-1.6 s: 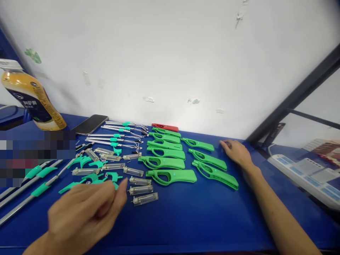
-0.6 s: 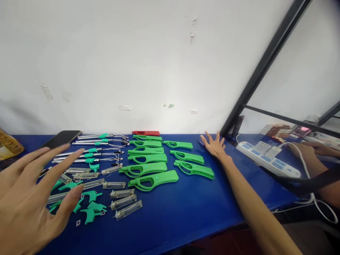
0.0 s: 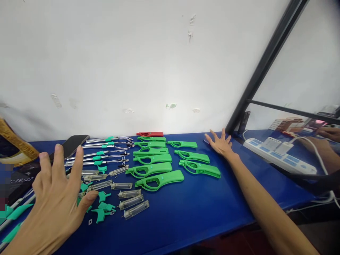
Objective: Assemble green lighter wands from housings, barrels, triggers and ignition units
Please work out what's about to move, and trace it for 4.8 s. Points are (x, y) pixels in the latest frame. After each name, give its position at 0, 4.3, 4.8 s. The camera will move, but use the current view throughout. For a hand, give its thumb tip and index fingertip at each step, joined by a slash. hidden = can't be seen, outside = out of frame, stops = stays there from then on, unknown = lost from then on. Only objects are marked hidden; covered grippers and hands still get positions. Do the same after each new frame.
left hand: (93, 181)/(80, 152) (89, 178)/(73, 205) unknown

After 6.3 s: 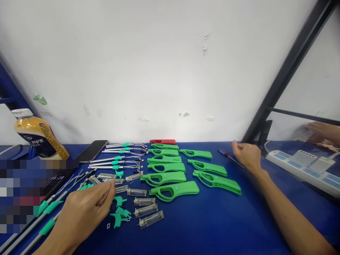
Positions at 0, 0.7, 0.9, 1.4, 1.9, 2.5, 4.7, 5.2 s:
green housing cover half: (218, 181) (217, 179) (221, 185) (220, 194) (219, 205) (231, 195) (223, 197) (223, 197)
green housing base half: (217, 185) (216, 183) (220, 189) (213, 205) (202, 232) (202, 232) outside (178, 254)
metal barrel with teal collar and wires: (47, 227) (47, 227) (47, 227) (47, 227) (47, 227) (47, 227) hidden outside
left hand: (113, 184)/(105, 203) (115, 186)/(110, 197) (115, 188)/(111, 200) (117, 188)/(107, 208) (122, 195)/(113, 217) (117, 210)/(112, 234) unknown
right hand: (229, 144)/(234, 140) (223, 187)/(223, 182) (234, 195)/(234, 195) unknown

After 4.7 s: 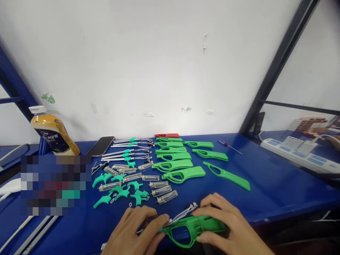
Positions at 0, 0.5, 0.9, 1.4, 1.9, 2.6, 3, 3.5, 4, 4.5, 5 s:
green housing base half: (195, 227) (194, 222) (196, 221) (196, 221) (196, 221) (196, 221) (196, 221) (196, 221) (195, 220) (194, 218) (194, 216)
metal barrel with teal collar and wires: hidden (155, 223) (158, 222) (162, 220) (162, 218) (163, 218) (163, 218) (159, 218) (158, 219) (158, 218) (155, 217)
right hand: (194, 236)/(190, 221) (196, 231)/(193, 216) (198, 229)/(195, 205) (197, 229)/(196, 217) (197, 228)/(196, 216) (196, 228)/(196, 216) (197, 229)/(196, 216) (197, 228)/(199, 221) (199, 221)/(200, 221) (200, 233)/(204, 230) (198, 221)/(200, 224)

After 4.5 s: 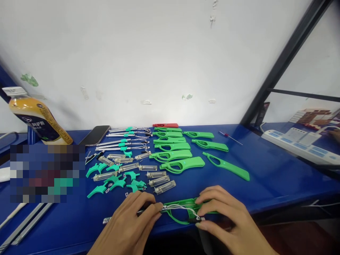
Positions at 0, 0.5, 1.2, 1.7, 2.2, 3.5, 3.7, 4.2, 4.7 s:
metal barrel with teal collar and wires: (154, 209) (151, 208) (152, 205) (146, 202) (145, 203) (150, 201) stops
teal plastic trigger: (139, 183) (139, 183) (140, 181) (178, 209) (185, 208) (185, 204) (186, 204) (186, 206) (186, 207)
left hand: (153, 212)/(163, 208) (140, 195)/(149, 185) (144, 182)/(146, 181) (163, 220)/(180, 211) (171, 214)/(188, 207) (160, 203)/(179, 199) (161, 202)/(181, 199) (169, 205)/(179, 202) (165, 203)/(181, 200)
right hand: (197, 223)/(202, 220) (196, 212)/(198, 215) (196, 210)/(197, 212) (195, 207)/(195, 208) (194, 209)/(195, 210) (198, 206)/(195, 208) (198, 206)/(195, 208) (199, 204)/(198, 207) (198, 206)/(197, 209)

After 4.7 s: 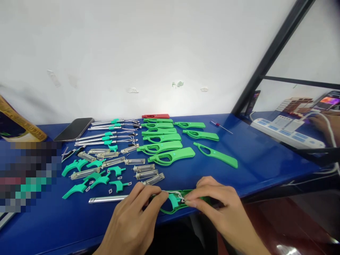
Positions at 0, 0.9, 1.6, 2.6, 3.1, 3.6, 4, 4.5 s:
left hand: (151, 198)/(168, 193) (148, 197)/(168, 191) (149, 198)/(168, 190) (149, 201)/(165, 193) (150, 198)/(167, 191) (149, 197)/(169, 191) (158, 199)/(171, 192) (167, 202)/(171, 194)
right hand: (186, 198)/(184, 202) (187, 197)/(183, 197) (188, 197)/(183, 197) (185, 189)/(178, 190) (184, 185)/(180, 186) (187, 192)/(184, 188) (188, 199)/(186, 201) (185, 198)/(186, 203)

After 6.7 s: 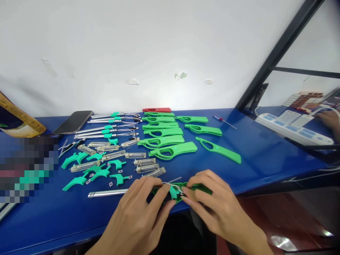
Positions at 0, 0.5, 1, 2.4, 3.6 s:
clear plastic fuel tank: (156, 173) (156, 173) (156, 173) (151, 177) (177, 143)
left hand: (169, 197)/(173, 190) (167, 198)/(173, 189) (161, 201)/(171, 190) (107, 177)/(113, 178) (126, 132)/(126, 148)
right hand: (188, 195)/(187, 201) (185, 199)/(184, 197) (184, 199)/(185, 196) (157, 176)/(152, 178) (172, 145)/(168, 146)

